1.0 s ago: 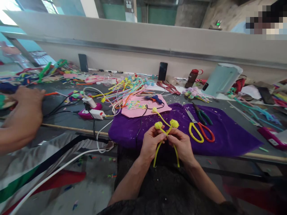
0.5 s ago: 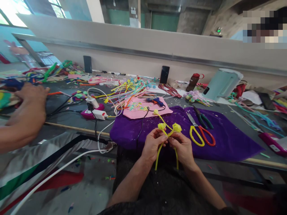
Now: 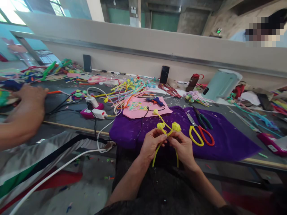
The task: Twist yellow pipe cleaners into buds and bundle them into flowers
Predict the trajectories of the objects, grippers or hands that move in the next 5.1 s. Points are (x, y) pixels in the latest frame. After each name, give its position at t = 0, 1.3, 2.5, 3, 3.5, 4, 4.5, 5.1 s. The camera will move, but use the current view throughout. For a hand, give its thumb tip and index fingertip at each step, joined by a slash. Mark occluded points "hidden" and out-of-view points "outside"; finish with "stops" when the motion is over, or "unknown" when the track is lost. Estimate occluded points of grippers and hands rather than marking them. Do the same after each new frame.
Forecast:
pair of yellow pipe cleaner flowers: (167, 136) (171, 144) (175, 144) (174, 143) (171, 140) (171, 139) (170, 139) (168, 139)
left hand: (168, 136)/(165, 134) (170, 146)/(166, 145) (176, 146)/(172, 146) (175, 143)/(172, 144) (171, 140)/(171, 141) (171, 140)/(169, 140) (171, 141)/(169, 141) (168, 141)/(166, 140)
right hand: (169, 138)/(168, 138) (176, 146)/(170, 146) (179, 146)/(180, 150) (176, 143)/(176, 143) (175, 143)/(173, 140) (174, 140)/(173, 142) (171, 139)/(172, 141) (169, 138)/(170, 141)

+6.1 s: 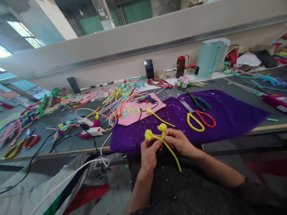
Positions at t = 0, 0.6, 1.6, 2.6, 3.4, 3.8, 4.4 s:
left hand: (162, 141)/(160, 137) (161, 140)/(160, 137) (158, 137)/(158, 136) (163, 138)/(162, 139) (165, 141)/(163, 139) (167, 143)/(166, 143) (165, 141)/(164, 143)

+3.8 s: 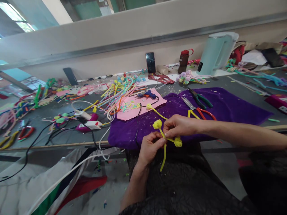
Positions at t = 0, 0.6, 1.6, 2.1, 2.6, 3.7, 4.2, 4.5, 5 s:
pair of yellow pipe cleaner flowers: (164, 137) (164, 137) (164, 135) (173, 147) (178, 155) (177, 156) (180, 156) (180, 154) (177, 157)
left hand: (167, 139)/(166, 140) (165, 138)/(164, 139) (166, 139)/(165, 139) (153, 135)/(164, 136) (174, 149)/(175, 149) (181, 157)/(178, 157) (180, 157)/(180, 158) (181, 156)/(180, 160) (178, 155)/(179, 157)
right hand: (166, 136)/(168, 138) (167, 139)/(166, 137) (166, 134)/(168, 135) (173, 146)/(172, 145) (184, 156)/(182, 156) (185, 156)/(183, 158) (183, 152)/(180, 154) (184, 154)/(180, 154) (182, 151)/(181, 153)

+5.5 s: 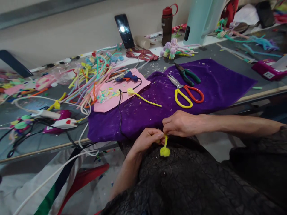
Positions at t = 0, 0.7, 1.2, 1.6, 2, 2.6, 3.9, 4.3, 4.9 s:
pair of yellow pipe cleaner flowers: (166, 140) (145, 126) (142, 126) (142, 125) (145, 125) (144, 133) (143, 126) (142, 126) (139, 125)
left hand: (163, 133)/(165, 138) (148, 129)/(145, 122) (146, 128)/(143, 126) (145, 129)/(142, 121) (143, 129)/(142, 124) (143, 138)/(142, 133) (142, 125)/(143, 126) (142, 125)/(142, 126) (139, 125)/(139, 124)
right hand: (168, 133)/(168, 135) (151, 127)/(149, 130) (148, 127)/(147, 131) (146, 127)/(146, 129) (147, 129)/(149, 130) (145, 136)/(146, 136) (148, 126)/(147, 127) (147, 124)/(146, 124) (144, 127)/(143, 128)

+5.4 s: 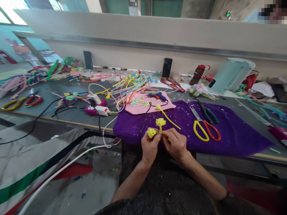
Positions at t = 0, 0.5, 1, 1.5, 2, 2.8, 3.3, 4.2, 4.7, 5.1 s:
pair of yellow pipe cleaner flowers: (160, 131) (163, 134) (162, 137) (160, 133) (163, 137) (162, 146) (162, 136) (163, 138) (161, 140) (158, 134)
left hand: (160, 133)/(158, 132) (163, 138)/(165, 134) (163, 138)/(162, 137) (162, 134)/(158, 133) (161, 138)/(163, 133) (163, 149)/(162, 145) (163, 138)/(160, 136) (161, 140)/(162, 135) (163, 142)/(160, 140) (161, 134)/(157, 135)
right hand: (165, 136)/(161, 136) (166, 138)/(168, 140) (164, 139)/(165, 142) (164, 137)/(160, 136) (165, 140)/(169, 141) (165, 149)/(168, 150) (167, 140)/(165, 141) (165, 140)/(167, 143) (164, 145)/(167, 147) (163, 139)/(160, 139)

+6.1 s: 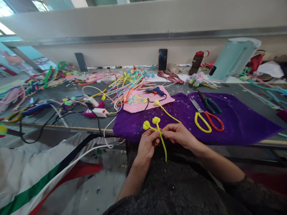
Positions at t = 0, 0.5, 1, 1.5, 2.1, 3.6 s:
right hand: (163, 134)/(163, 136) (166, 134)/(164, 136) (174, 130)/(171, 135) (166, 135)/(163, 136) (165, 131)/(166, 134) (163, 135)/(161, 135)

